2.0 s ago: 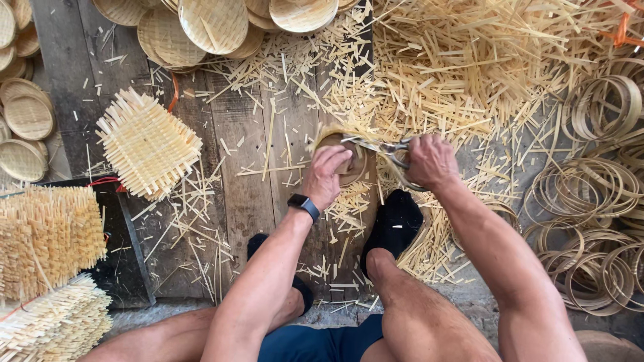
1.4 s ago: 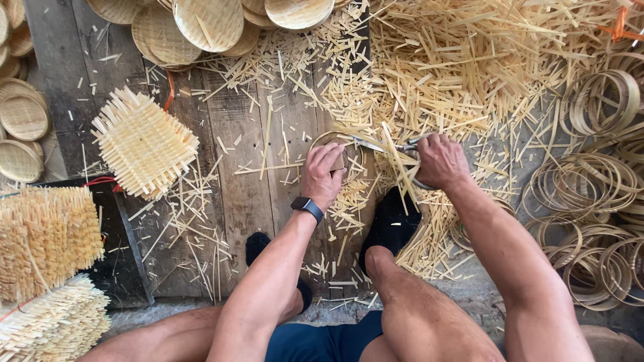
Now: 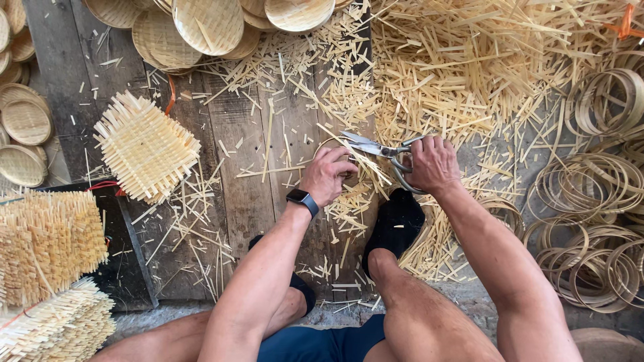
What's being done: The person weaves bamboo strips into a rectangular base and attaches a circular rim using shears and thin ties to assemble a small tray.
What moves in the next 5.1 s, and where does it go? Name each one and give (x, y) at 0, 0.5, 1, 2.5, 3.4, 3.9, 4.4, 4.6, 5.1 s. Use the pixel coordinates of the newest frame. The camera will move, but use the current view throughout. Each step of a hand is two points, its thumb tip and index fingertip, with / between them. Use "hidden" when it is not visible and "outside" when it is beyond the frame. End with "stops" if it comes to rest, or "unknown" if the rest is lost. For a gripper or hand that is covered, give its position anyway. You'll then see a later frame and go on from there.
metal shears: (389, 153) (450, 114) stops
round wooden mold with handle: (344, 169) (346, 160) (346, 162) (356, 164) (357, 169) (334, 160) (335, 159) (334, 158) (329, 160)
woven bamboo mat: (147, 147) (147, 147) (147, 147) (147, 147) (147, 147) (147, 147) (139, 136) (141, 135) (108, 116)
left hand: (336, 176)/(354, 171) (359, 177)/(346, 140) (330, 150)/(315, 130) (339, 154)/(342, 141) (323, 113)/(316, 116) (226, 148)/(200, 123) (171, 157)/(169, 154) (143, 140)/(145, 139) (163, 153)/(142, 148)
right hand: (408, 160)/(421, 150) (437, 147)/(471, 131) (406, 115)/(406, 115) (345, 178)/(362, 169) (374, 174)/(364, 172) (351, 163)/(350, 163) (356, 166)/(354, 170) (355, 165)/(353, 170) (373, 156)/(360, 163)

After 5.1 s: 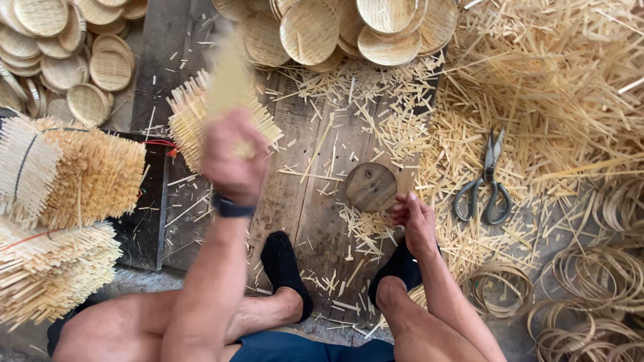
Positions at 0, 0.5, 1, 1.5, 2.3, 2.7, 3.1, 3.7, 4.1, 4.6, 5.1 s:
woven bamboo mat: (231, 88) (377, 184) (373, 184) stops
curved bamboo rim strip: hidden hidden hidden hidden hidden (415, 256) (371, 299) (365, 220) (372, 216) (377, 164) (373, 182)
left hand: (260, 132)/(246, 122) (363, 196)/(348, 172) (349, 184)/(344, 174) (353, 181)/(348, 169) (444, 236)/(462, 225) (423, 218)/(427, 224) (364, 161)/(367, 219) (336, 140)/(341, 160) (360, 157)/(350, 172) (350, 165)/(349, 164) (351, 173)/(347, 166)
right hand: (413, 195)/(397, 198) (402, 193)/(404, 191) (402, 193)/(403, 192) (481, 212)/(490, 208) (565, 261)/(564, 271) (439, 252)/(445, 229) (387, 232)/(371, 216) (424, 169)/(401, 179) (414, 163)/(420, 195) (399, 181)/(406, 179) (399, 185)/(405, 182)

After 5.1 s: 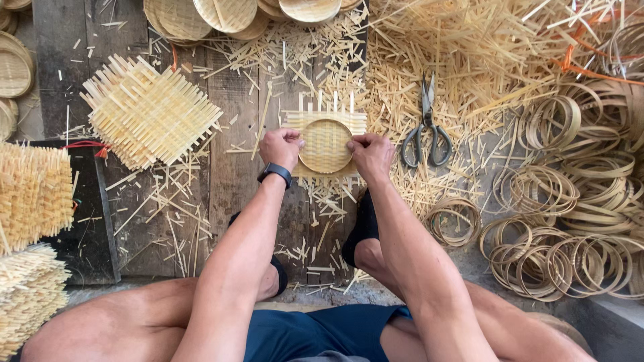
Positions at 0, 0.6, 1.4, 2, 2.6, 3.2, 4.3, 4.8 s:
metal shears: (427, 124) (427, 124) (427, 124) (427, 124) (427, 124) (427, 124) (411, 173) (376, 152)
woven bamboo mat: (325, 143) (325, 143) (325, 143) (330, 139) (329, 140) (329, 144) (336, 128) (338, 133)
left hand: (303, 142)/(297, 136) (302, 144)/(297, 138) (317, 120)/(315, 117) (335, 118)/(329, 121) (314, 119)/(307, 122) (322, 129)/(316, 117) (313, 158)/(336, 138) (324, 162)/(338, 136)
right hand: (351, 144)/(356, 140) (351, 143)/(355, 139) (331, 156)/(326, 176) (351, 135)/(359, 137) (347, 131)/(349, 132) (409, 108)/(416, 114) (402, 181)/(420, 182) (393, 162)/(403, 146)

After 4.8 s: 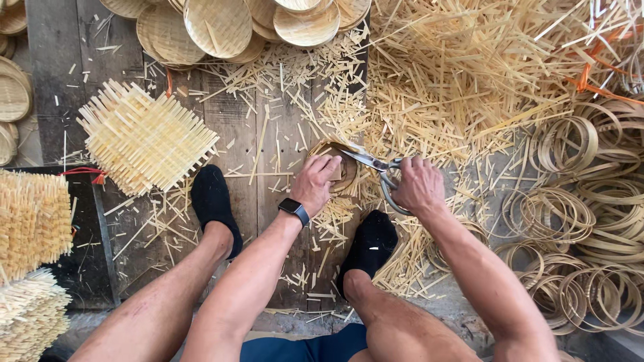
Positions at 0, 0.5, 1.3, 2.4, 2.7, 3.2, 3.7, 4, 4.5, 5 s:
woven bamboo mat: (332, 163) (335, 162) (334, 163) (334, 169) (333, 169) (332, 167) (335, 169) (336, 171) stops
left hand: (325, 182)/(338, 157) (338, 177)/(337, 154) (343, 176)/(339, 160) (343, 185)/(336, 160) (337, 188)/(338, 162) (342, 188)/(349, 165) (330, 185)/(345, 162) (319, 183)/(347, 173) (322, 188)/(345, 181) (330, 190)/(347, 169)
right hand: (398, 182)/(409, 165) (397, 174)/(418, 170) (393, 172)/(405, 162) (384, 180)/(407, 161) (400, 173)/(414, 166) (393, 178)/(416, 164) (393, 179)/(415, 163) (405, 175)/(416, 173) (409, 175)/(422, 177) (399, 181)/(412, 179)

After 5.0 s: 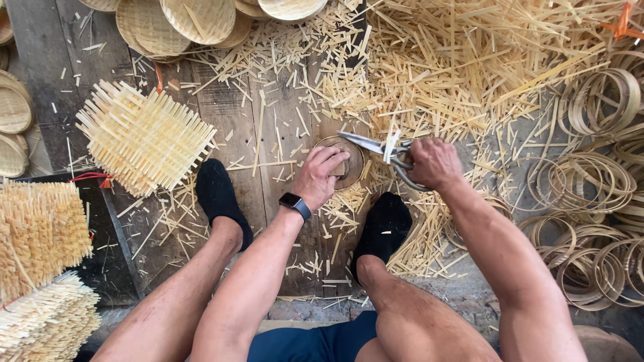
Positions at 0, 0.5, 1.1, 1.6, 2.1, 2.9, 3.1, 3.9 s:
metal shears: (392, 152) (435, 128) stops
round wooden mold with handle: (339, 164) (341, 171) (343, 161) (345, 170) (367, 177) (366, 193) (341, 170) (324, 145)
woven bamboo mat: (337, 161) (341, 166) (344, 166) (335, 169) (323, 170) hidden hidden hidden
left hand: (332, 177)/(347, 154) (330, 153)/(328, 146) (323, 163)/(331, 165) (327, 174)/(321, 158) (297, 150)/(307, 156) (291, 109)/(295, 116) (330, 157)/(333, 162) (177, 157)/(155, 126)
right hand: (406, 160)/(420, 157) (380, 167)/(385, 158) (369, 171)/(367, 175) (365, 171)/(371, 173) (381, 171)/(369, 179) (376, 183)/(371, 186) (367, 167)/(346, 163) (346, 154)/(343, 157)

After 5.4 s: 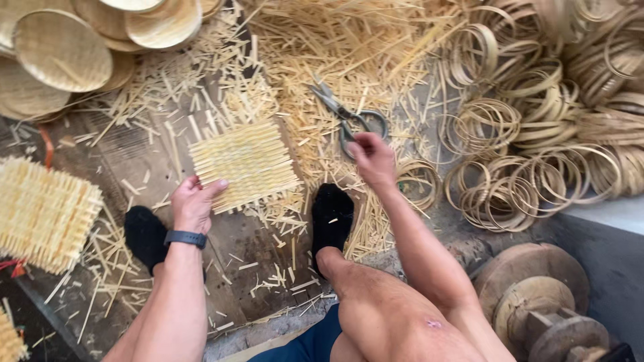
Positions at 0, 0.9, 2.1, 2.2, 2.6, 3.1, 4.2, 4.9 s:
curved bamboo rim strip: hidden (333, 124) (289, 205) (269, 193) (281, 213) (272, 201) (243, 167) (246, 169)
left hand: (224, 182)/(212, 170) (309, 163)/(311, 151) (223, 159)/(254, 170) (205, 161)/(231, 166) (248, 165)/(243, 180) (220, 159)/(233, 169) (219, 173)/(209, 168) (222, 176)/(213, 176)
right hand: (350, 146)/(356, 138) (323, 161)/(330, 145) (285, 170)/(283, 155) (302, 156)/(286, 166) (281, 153)/(303, 182) (286, 174)/(287, 170) (266, 153)/(270, 146) (264, 155)/(268, 148)

